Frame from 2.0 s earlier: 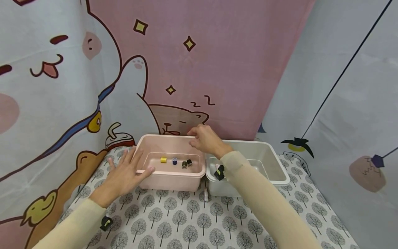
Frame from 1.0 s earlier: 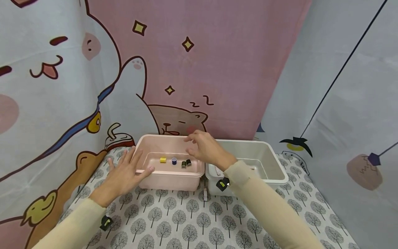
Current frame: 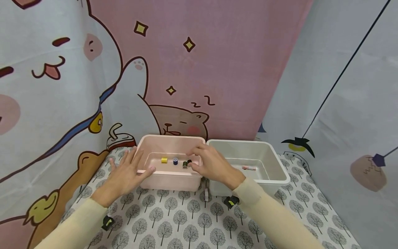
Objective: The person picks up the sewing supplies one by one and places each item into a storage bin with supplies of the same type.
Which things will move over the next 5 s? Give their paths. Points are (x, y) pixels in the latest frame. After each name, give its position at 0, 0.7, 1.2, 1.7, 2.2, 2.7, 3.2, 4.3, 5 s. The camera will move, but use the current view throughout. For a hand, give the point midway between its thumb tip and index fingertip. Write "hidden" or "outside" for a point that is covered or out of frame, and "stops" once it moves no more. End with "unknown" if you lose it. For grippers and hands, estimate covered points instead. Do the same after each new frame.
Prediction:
small pink and white sewing tool: (207, 194) (207, 194) (207, 194) (207, 194) (207, 194) hidden hidden (206, 207) (207, 209)
right hand: (193, 160) (194, 171) (197, 178) (202, 188) (205, 203) (207, 201) (205, 202) (206, 209) (207, 211)

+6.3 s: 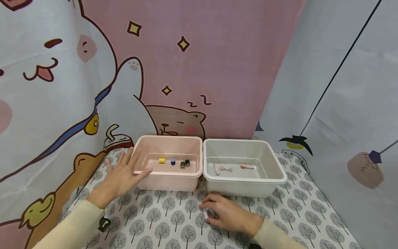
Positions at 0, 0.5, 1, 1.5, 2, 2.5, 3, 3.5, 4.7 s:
small pink and white sewing tool: (206, 213) (207, 213) (208, 206) (214, 194) (222, 179) (229, 163) (235, 153) (239, 148) (240, 145)
right hand: (206, 214) (208, 214) (210, 208) (215, 196) (223, 180) (232, 164) (237, 154) (241, 148) (241, 146)

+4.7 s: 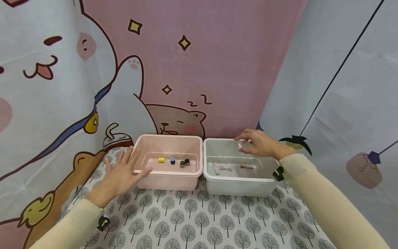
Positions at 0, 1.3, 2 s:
small pink and white sewing tool: (240, 145) (242, 170) (242, 170)
right hand: (241, 146) (246, 151) (248, 163)

